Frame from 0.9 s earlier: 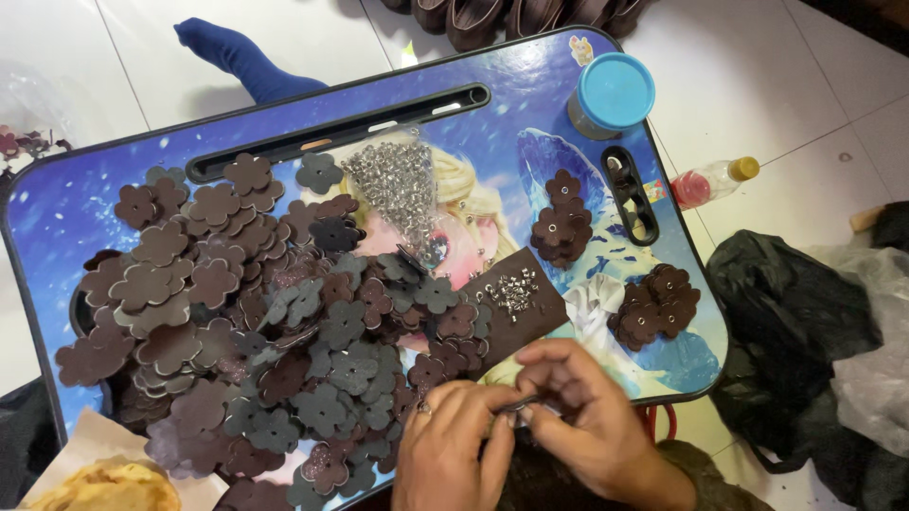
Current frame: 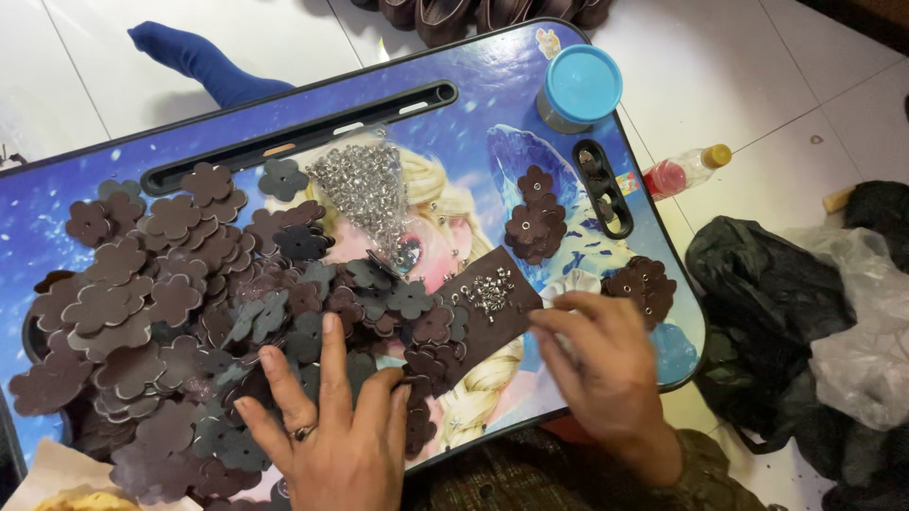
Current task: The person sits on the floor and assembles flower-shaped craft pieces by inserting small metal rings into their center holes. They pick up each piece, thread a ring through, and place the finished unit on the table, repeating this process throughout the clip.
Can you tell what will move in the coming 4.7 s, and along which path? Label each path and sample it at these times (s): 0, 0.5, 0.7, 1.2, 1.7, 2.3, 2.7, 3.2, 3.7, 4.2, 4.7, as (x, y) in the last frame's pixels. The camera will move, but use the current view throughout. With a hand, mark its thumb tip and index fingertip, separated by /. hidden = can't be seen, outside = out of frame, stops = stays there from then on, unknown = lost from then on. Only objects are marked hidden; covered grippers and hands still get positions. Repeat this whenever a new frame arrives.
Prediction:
dark brown leather flower piece: hidden (444, 395) (440, 385) (450, 386) (453, 384) (453, 389) (459, 395) (469, 413) (580, 247) hidden hidden
dark brown leather flower piece: hidden hidden hidden hidden hidden hidden hidden hidden (414, 426) (416, 417) (434, 413)
left hand: (400, 398)/(384, 380) (422, 404)/(419, 388) (425, 403)/(415, 363) (435, 404)/(413, 342) (440, 403)/(419, 345) (449, 402)/(430, 350) (451, 411)/(417, 345) (459, 427)/(449, 354) (395, 397)/(367, 360) (421, 458)/(414, 407) (421, 438)/(423, 413)
right hand: (538, 334)/(540, 311) (496, 325)/(502, 312) (496, 325)/(502, 312) (476, 393)/(474, 375) (474, 396)/(470, 378) (478, 394)/(484, 357) (479, 411)/(475, 363) (486, 421)/(471, 373) (565, 256)/(582, 215) (524, 303)/(528, 289) (519, 292)/(525, 278)

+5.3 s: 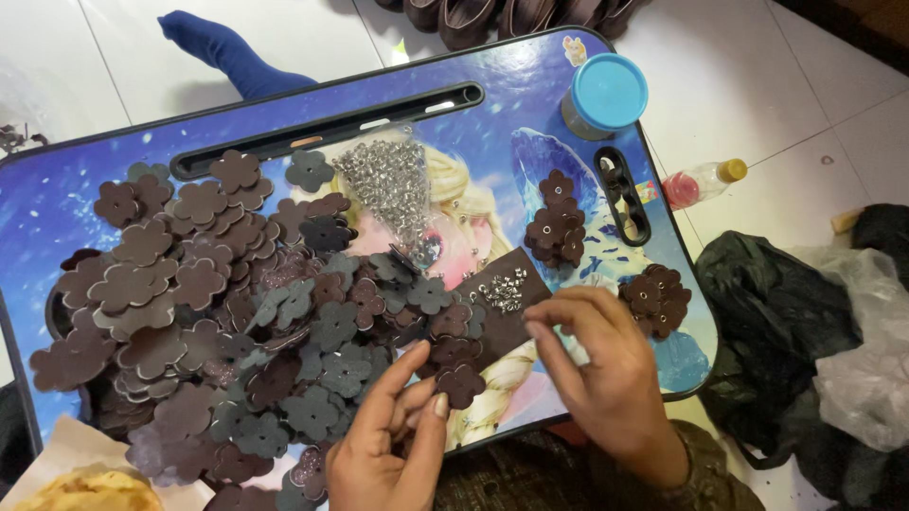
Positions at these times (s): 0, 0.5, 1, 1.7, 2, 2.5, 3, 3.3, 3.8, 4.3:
dark brown leather flower piece: (460, 385) (452, 377) (460, 373) (463, 374) (461, 379) (465, 392) (465, 397) (470, 409) (466, 397) (480, 415)
small metal ring: hidden hidden (506, 343) (472, 384) hidden hidden hidden hidden hidden hidden
left hand: (440, 404)/(417, 342) (442, 394)/(434, 354) (448, 394)/(431, 344) (455, 402)/(441, 347) (457, 397)/(447, 349) (470, 409)/(461, 356) (467, 411)/(458, 354) (474, 421)/(476, 365) (469, 414)/(456, 361) (478, 427)/(486, 370)
right hand: (533, 327)/(539, 310) (514, 332)/(520, 317) (513, 349)/(517, 335) (481, 387)/(486, 372) (483, 388)/(487, 370) (491, 392)/(491, 374) (494, 408)/(487, 386) (482, 413)/(485, 390) (498, 400)/(490, 380) (505, 417)/(506, 399)

